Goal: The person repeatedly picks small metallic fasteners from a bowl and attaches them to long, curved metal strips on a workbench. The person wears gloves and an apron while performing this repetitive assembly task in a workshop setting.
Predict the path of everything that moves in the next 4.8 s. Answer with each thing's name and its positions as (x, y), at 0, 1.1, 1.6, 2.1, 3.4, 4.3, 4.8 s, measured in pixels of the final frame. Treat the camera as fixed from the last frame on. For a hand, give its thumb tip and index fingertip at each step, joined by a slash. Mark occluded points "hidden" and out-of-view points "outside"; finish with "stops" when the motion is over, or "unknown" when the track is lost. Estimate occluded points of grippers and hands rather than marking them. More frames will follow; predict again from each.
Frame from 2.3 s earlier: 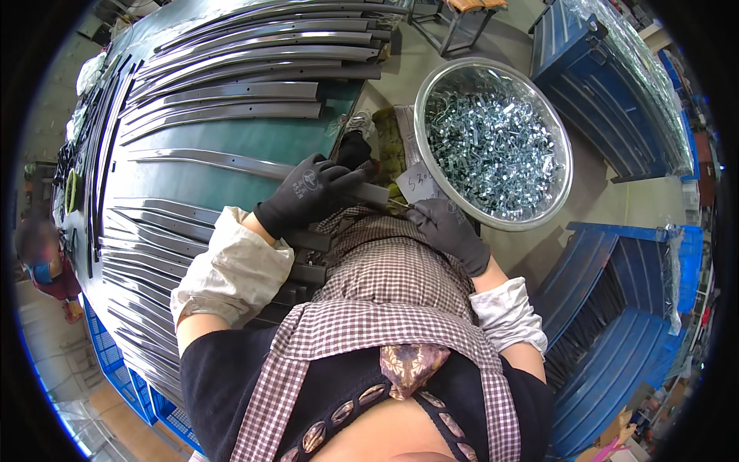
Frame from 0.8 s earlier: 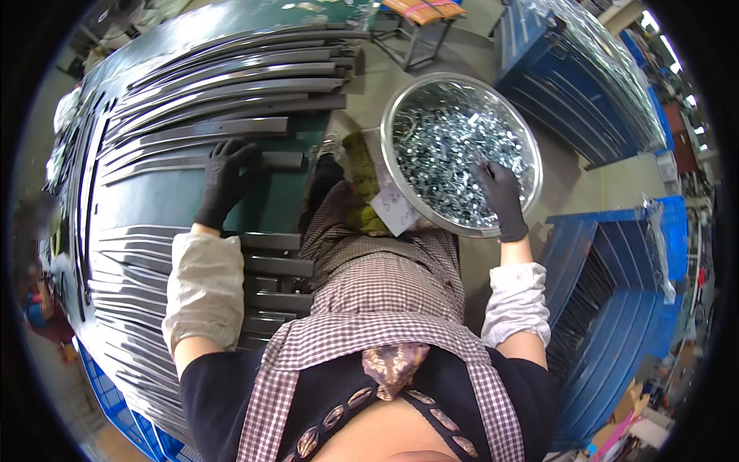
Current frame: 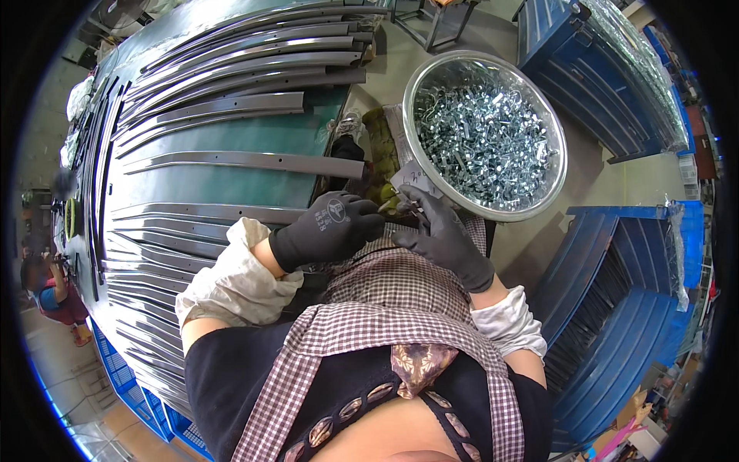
long curved metal strip: (240, 159) (243, 164) (249, 163) (243, 164) (208, 214) stops
long curved metal strip: (208, 109) (208, 109) (208, 109) (208, 109) (212, 124) (237, 167) (237, 167)
flat metal hand tool: (411, 206) (384, 189) (398, 195) (384, 193) hidden (407, 209) (392, 224)
small shiny metal clip: (389, 229) (371, 188) hidden hidden hidden hidden hidden
small shiny metal clip: hidden hidden hidden hidden hidden (378, 203) (381, 230)
left hand: (370, 236)/(378, 225) (348, 204)/(358, 174) (345, 191)/(356, 164) (344, 197)/(354, 171) (276, 136)/(279, 113) (372, 225)/(375, 207) (375, 216)/(381, 229)
right hand: (392, 235)/(400, 188) (375, 197)/(375, 179) (404, 205)/(404, 199) (387, 202)/(391, 196) (492, 168)/(496, 168) (385, 234)/(392, 194) (382, 245)/(383, 198)

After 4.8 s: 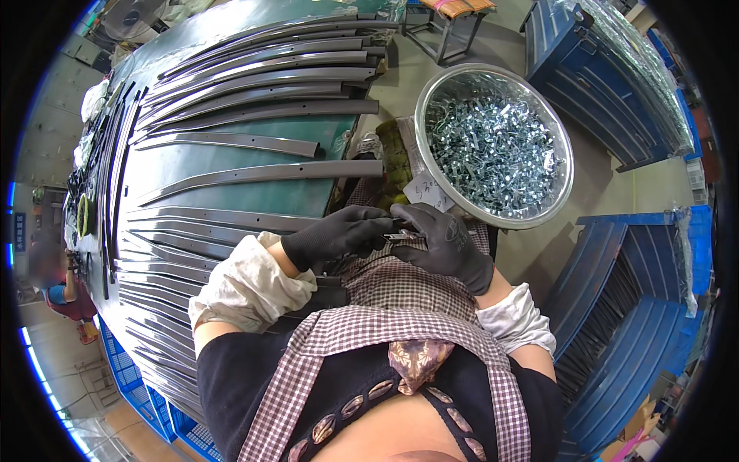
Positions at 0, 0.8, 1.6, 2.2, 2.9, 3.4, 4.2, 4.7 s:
long curved metal strip: (256, 173) (262, 182) (268, 184) (265, 183) (267, 191) (231, 218) (223, 218) (223, 218)
long curved metal strip: (227, 140) (227, 140) (227, 140) (227, 140) (227, 140) (227, 140) (252, 175) (254, 167)
flat metal hand tool: (404, 231) (411, 210) (408, 198) (412, 208) (453, 241) (519, 299) hidden hidden
small shiny metal clip: (394, 237) (402, 213) hidden hidden hidden hidden hidden hidden
left hand: (388, 223)/(394, 236) (365, 215)/(377, 191) (366, 211)/(377, 186) (365, 207)/(378, 182) (369, 213)/(385, 189) (310, 265)/(322, 242) (337, 212)/(340, 186) (336, 185)/(339, 162)
right hand: (394, 252)/(396, 206) (407, 214)/(407, 188) (410, 205)/(415, 202) (414, 214)/(416, 208) (408, 271)/(401, 253) (375, 383)/(357, 374) (471, 161)/(479, 147) (461, 180)/(468, 167)

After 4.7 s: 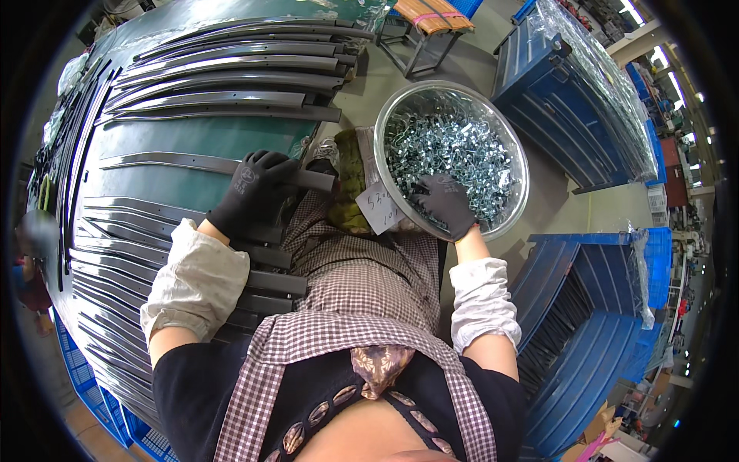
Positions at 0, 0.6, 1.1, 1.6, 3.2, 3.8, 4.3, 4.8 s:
long curved metal strip: (212, 164) (210, 161) (211, 162) (212, 163) (221, 176) (218, 175) (213, 193) (182, 212)
flat metal hand tool: hidden hidden (469, 175) (365, 218) hidden hidden hidden hidden
left hand: (291, 189)/(295, 166) (292, 186)/(298, 161) (293, 186)/(297, 160) (332, 246)/(347, 220) (308, 214)/(319, 190) (309, 212)/(319, 190) (310, 224)/(330, 201) (243, 194)/(250, 162)
right hand: (414, 193)/(423, 181) (436, 190)/(439, 188) (460, 184)/(460, 180) (349, 228)/(343, 216) (367, 226)/(366, 217) (350, 222)/(352, 215) (429, 200)/(434, 199) (444, 162)/(451, 147)

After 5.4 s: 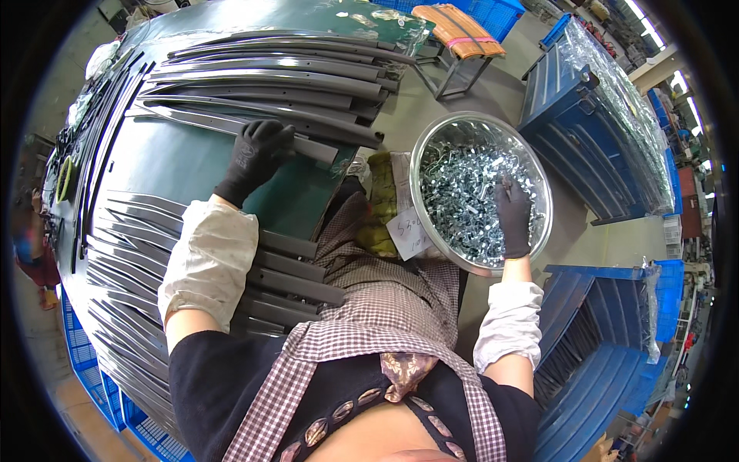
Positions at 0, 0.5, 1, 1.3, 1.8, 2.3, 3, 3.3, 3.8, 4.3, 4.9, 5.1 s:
long curved metal strip: (233, 126) (239, 189) (257, 192) (263, 196) (260, 196) (260, 193) (258, 195) (256, 194) (255, 194) (219, 236) (208, 217) (208, 217)
flat metal hand tool: hidden (501, 204) (453, 240) (432, 256) (381, 266) (400, 247) (390, 226) (393, 245) (385, 247) hidden hidden hidden
small shiny metal clip: hidden hidden (423, 240) (402, 255) (372, 262) (387, 259) (383, 239) hidden hidden hidden hidden hidden
left hand: (286, 152)/(292, 127) (320, 199)/(323, 185) (330, 217)/(336, 212) (336, 233)/(347, 219) (347, 293)/(366, 280) (356, 252)/(371, 225) (351, 238)/(365, 217) (352, 239)/(367, 216) (352, 241)/(371, 221) (329, 276)/(353, 250) (265, 148)/(268, 115) (268, 163)/(273, 139)
right hand: (498, 185)/(499, 180) (486, 207)/(486, 203) (435, 245)/(432, 240) (411, 264)/(408, 257) (366, 294)/(368, 255) (387, 262)/(392, 239) (386, 238)/(389, 230) (396, 254)/(399, 246) (389, 255)/(393, 248) (456, 211)/(461, 206) (441, 182)/(449, 180) (455, 181)/(463, 183)

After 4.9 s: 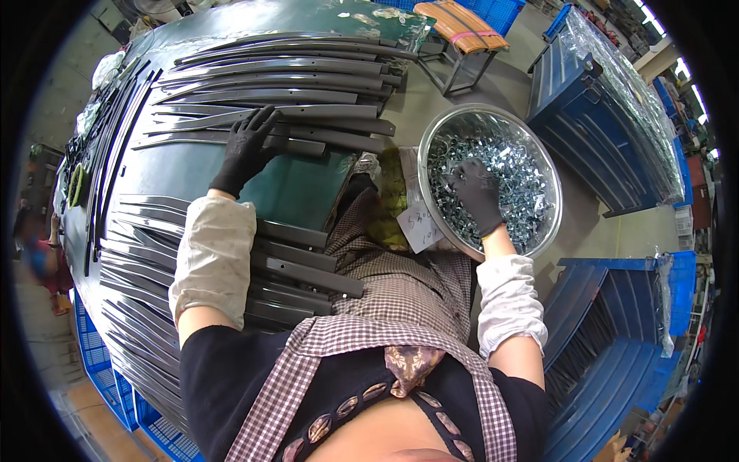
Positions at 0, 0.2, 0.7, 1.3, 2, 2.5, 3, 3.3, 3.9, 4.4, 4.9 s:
long curved metal strip: (229, 137) (230, 141) (258, 172) (271, 186) (274, 187) (272, 189) (272, 188) (276, 193) stops
flat metal hand tool: hidden hidden (495, 189) (507, 196) (406, 247) (411, 228) (404, 223) (426, 238) (408, 240) (409, 239) (401, 236)
small shiny metal clip: hidden hidden hidden (483, 206) (392, 249) (400, 232) hidden hidden hidden hidden hidden
left hand: (276, 146)/(278, 114) (280, 161)/(284, 137) (336, 187)/(342, 175) (347, 214)/(359, 193) (366, 274)/(379, 257) (361, 229)/(374, 205) (361, 233)/(372, 213) stops
right hand: (450, 175)/(458, 173) (464, 174)/(472, 175) (488, 197)/(491, 192) (486, 203)/(489, 204) (390, 274)/(388, 238) (405, 243)/(408, 219) (395, 233)/(395, 221) (419, 238)/(427, 238) (415, 249)/(417, 241) (414, 249)/(413, 239) (405, 246)/(410, 242)

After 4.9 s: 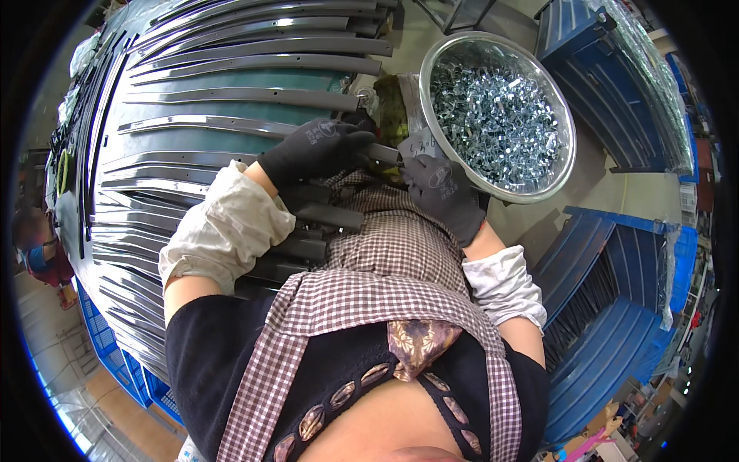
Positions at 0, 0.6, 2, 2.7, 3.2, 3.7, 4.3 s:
long curved metal strip: (256, 126) (214, 179) (208, 156) stops
long curved metal strip: (239, 94) (239, 94) (240, 119) stops
flat metal hand tool: (403, 165) hidden (474, 165) (401, 198) (397, 200) (401, 184) (404, 179)
small shiny metal clip: hidden hidden (443, 143) (398, 175) (393, 180) (381, 196) (384, 188)
left hand: (360, 161)/(374, 139) (326, 204)/(346, 177) (386, 165)/(399, 130) (386, 208)/(386, 193) (375, 209)/(380, 194) (359, 214)/(384, 176) (359, 181)/(388, 168)
right hand: (408, 176)/(412, 172) (492, 149)/(505, 129) (452, 153)/(445, 157) (396, 214)/(394, 187) (390, 216)/(397, 186) (388, 206)/(386, 184) (388, 201)/(385, 178)

